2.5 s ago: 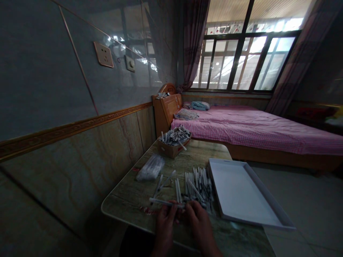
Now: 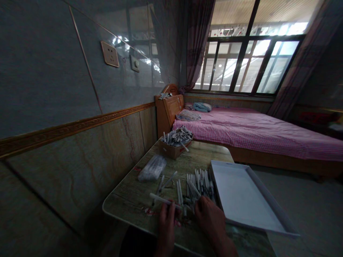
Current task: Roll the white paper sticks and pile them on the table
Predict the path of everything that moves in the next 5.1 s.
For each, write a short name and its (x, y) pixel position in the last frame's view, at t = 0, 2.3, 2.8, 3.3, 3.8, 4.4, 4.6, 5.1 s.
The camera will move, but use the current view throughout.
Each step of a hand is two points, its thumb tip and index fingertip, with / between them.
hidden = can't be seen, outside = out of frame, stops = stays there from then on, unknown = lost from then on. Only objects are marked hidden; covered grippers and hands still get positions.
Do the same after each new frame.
white paper stick: (166, 201) hidden hidden (171, 218) (175, 197) stops

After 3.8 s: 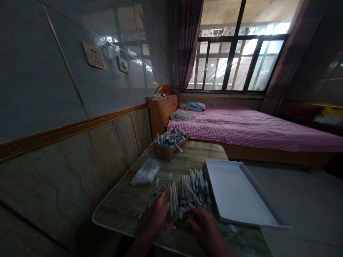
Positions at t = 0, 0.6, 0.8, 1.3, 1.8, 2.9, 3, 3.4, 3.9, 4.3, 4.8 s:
white paper stick: (167, 180) (167, 180) (167, 180) (167, 180) (164, 182) (162, 211) (160, 211) (153, 201) (172, 215) (180, 224) (180, 225)
left hand: (171, 202)/(171, 188) (173, 202)/(173, 190) (172, 201)/(172, 190) (158, 189)/(162, 184) (160, 188)/(166, 185) (166, 213)/(168, 219) (164, 212)/(167, 215) (154, 194)/(156, 198) (175, 216)/(177, 214) (175, 228)/(181, 228) (173, 230)/(178, 229)
right hand: (190, 222)/(186, 218) (192, 201)/(189, 192) (194, 206)/(189, 198) (192, 238)/(183, 233) (193, 226)/(188, 220) unknown

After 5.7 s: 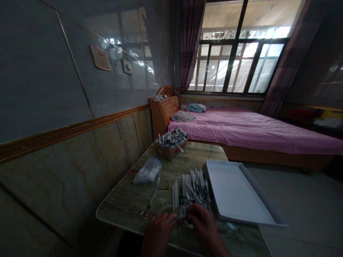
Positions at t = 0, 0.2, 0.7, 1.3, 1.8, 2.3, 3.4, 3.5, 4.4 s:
white paper stick: (180, 218) (180, 216) (177, 215) (174, 213) (175, 213) (174, 214) (176, 201) (177, 203) (164, 194)
left hand: (170, 221)/(177, 220) (170, 220)/(177, 220) (171, 220)/(177, 223) (168, 217)/(175, 223) (169, 220)/(176, 220) (166, 219)/(173, 220) (170, 212)/(174, 198) (171, 215)/(175, 199) (167, 210)/(169, 197)
right hand: (188, 212)/(187, 214) (187, 209)/(191, 219) (187, 209)/(190, 217) (192, 203)/(187, 203) (189, 205)/(183, 205) (194, 209)/(192, 216) (196, 199)/(195, 203) (196, 199)/(195, 204) (194, 203)/(193, 210)

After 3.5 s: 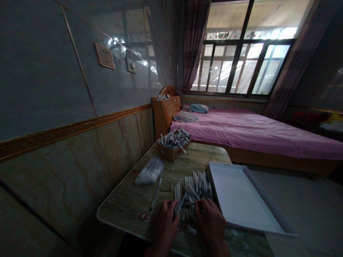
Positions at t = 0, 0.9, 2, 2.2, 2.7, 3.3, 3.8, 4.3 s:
white paper stick: (180, 206) (166, 196) (173, 199) stops
white paper stick: (156, 193) (156, 193) (157, 193) (156, 192) (173, 197) (168, 211) (163, 214) (161, 215)
left hand: (173, 218)/(177, 202) (169, 213)/(171, 200) (153, 202)/(154, 192) (150, 201)/(154, 192) (176, 209)/(175, 197) (175, 215)/(177, 216) (171, 215)/(172, 216) (171, 214)/(170, 214)
right hand: (199, 203)/(198, 208) (198, 207)/(196, 214) (196, 225)/(196, 231) (195, 226)/(195, 233) (187, 217)/(179, 223) (183, 218)/(182, 236) (183, 220)/(181, 230) (181, 215)/(182, 230)

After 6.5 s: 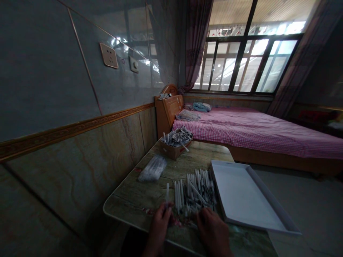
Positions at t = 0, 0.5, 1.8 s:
white paper stick: (167, 198) (183, 212) (162, 217)
left hand: (174, 206)/(173, 205) (177, 217)/(184, 215) (162, 218)/(165, 221)
right hand: (198, 214)/(200, 221) (199, 204)/(193, 200) unknown

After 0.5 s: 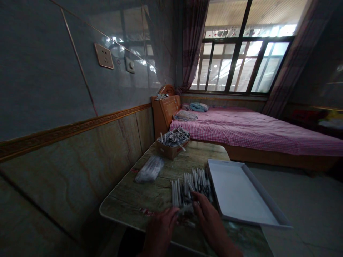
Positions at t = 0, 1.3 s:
white paper stick: (180, 211) (159, 216)
left hand: (174, 216)/(181, 214) (159, 218)/(162, 221)

